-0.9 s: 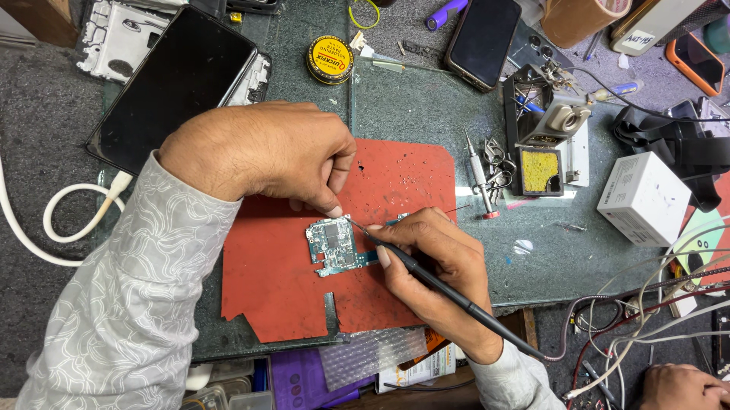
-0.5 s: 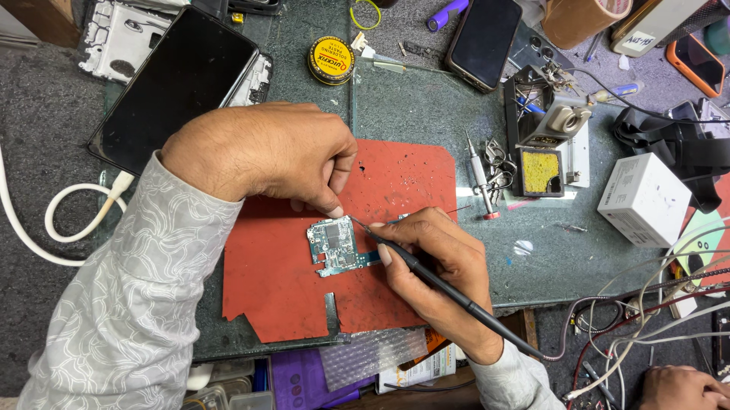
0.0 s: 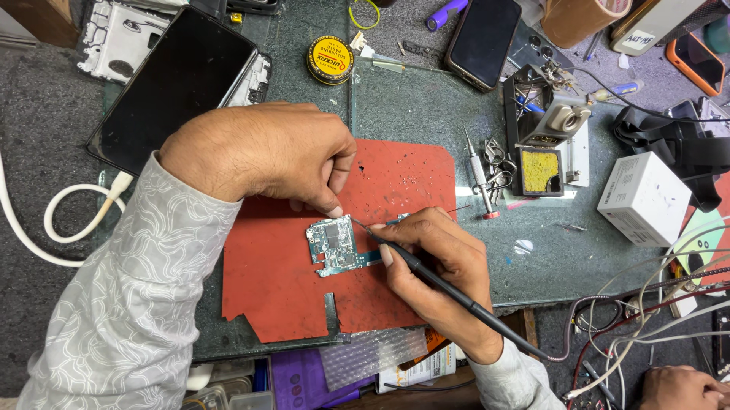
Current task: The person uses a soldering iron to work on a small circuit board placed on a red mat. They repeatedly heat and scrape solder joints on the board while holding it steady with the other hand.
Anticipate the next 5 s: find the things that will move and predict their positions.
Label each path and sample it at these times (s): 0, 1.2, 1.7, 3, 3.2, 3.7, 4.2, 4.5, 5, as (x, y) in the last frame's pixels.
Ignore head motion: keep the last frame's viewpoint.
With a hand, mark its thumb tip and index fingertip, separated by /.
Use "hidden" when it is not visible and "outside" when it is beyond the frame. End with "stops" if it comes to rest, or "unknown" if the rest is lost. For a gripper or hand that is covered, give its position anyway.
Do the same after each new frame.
right hand: (386, 253)/(378, 231) (385, 252)/(378, 230) (385, 253)/(377, 234) (391, 235)/(389, 219) (391, 239)/(388, 221) (391, 254)/(389, 235) (384, 257)/(380, 239) stops

